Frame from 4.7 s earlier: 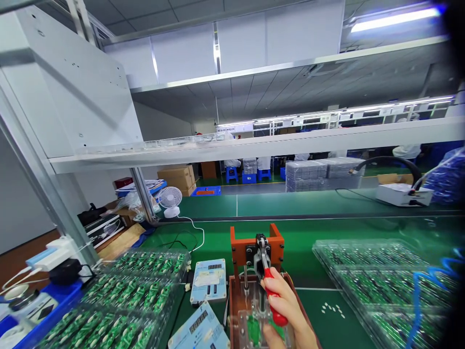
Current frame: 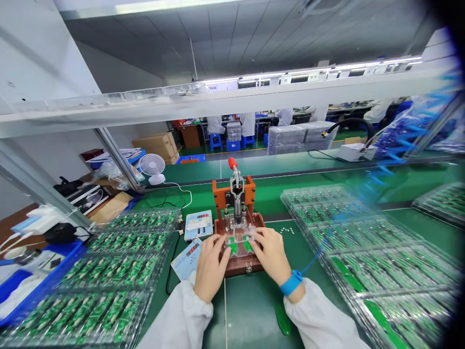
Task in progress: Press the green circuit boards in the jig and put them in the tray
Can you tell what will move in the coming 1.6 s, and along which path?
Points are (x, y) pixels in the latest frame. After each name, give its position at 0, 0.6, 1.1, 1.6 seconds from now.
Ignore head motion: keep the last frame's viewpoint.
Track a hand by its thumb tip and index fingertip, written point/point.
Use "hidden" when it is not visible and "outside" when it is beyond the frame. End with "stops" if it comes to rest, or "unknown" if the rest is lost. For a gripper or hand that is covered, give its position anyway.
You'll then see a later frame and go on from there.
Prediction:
green circuit board: (232, 246) (230, 263) hidden hidden
green circuit board: (248, 244) (254, 262) (298, 268) (329, 239)
left hand: (226, 249)/(227, 239) (228, 265)/(223, 257) unknown
right hand: (252, 238)/(247, 237) (252, 256)/(249, 254) (295, 263)/(290, 259) (317, 229)/(319, 230)

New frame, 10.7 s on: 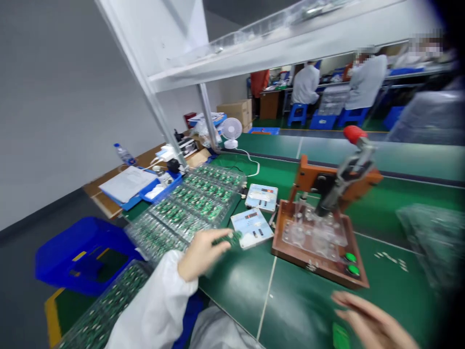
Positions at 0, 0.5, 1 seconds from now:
green circuit board: (236, 238) (278, 296) (288, 303)
left hand: (225, 243)/(230, 233) (286, 306)/(294, 285) (294, 317)/(296, 293)

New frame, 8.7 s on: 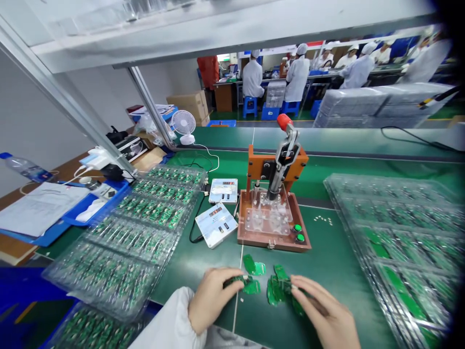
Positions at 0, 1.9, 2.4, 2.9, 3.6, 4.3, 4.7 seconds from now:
green circuit board: hidden hidden (83, 218) (143, 237) (236, 266) stops
green circuit board: hidden hidden hidden (271, 300) (288, 292) (292, 229) (276, 219)
left hand: (242, 282)/(248, 278) (104, 227)/(98, 229) (86, 223)/(78, 226) (261, 313)/(261, 318) (230, 259)/(221, 242) (223, 261)/(229, 264) (230, 269)/(227, 268)

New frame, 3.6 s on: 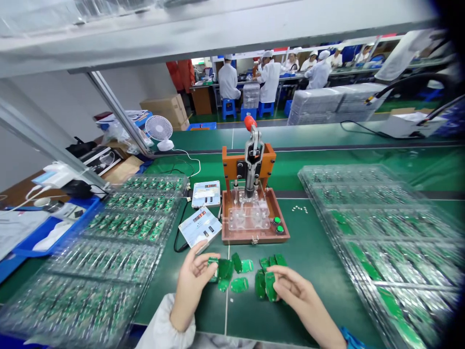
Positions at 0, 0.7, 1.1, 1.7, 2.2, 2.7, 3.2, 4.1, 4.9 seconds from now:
red-handled jig lever: (250, 123) (250, 123) (250, 123) (250, 123) (250, 123) (250, 123) (250, 123) (255, 179) (257, 192)
green circuit board: (270, 284) (269, 224) (256, 216) stops
green circuit board: hidden hidden (207, 275) (225, 225) (241, 220) stops
left hand: (216, 263)/(207, 247) (210, 266)/(215, 267) (218, 273)/(214, 272) (226, 227)/(226, 223) (241, 215)/(242, 210) (240, 215)/(241, 209) (230, 234)/(236, 232) (247, 251)/(245, 258) (223, 226)/(220, 218)
right hand: (275, 281)/(266, 271) (273, 221)/(271, 217) (258, 214)/(255, 209) (257, 214)/(254, 204) (256, 214)/(255, 205) (257, 215)/(254, 205) (280, 174)/(278, 163) (262, 199)/(245, 184) (260, 210)/(253, 196)

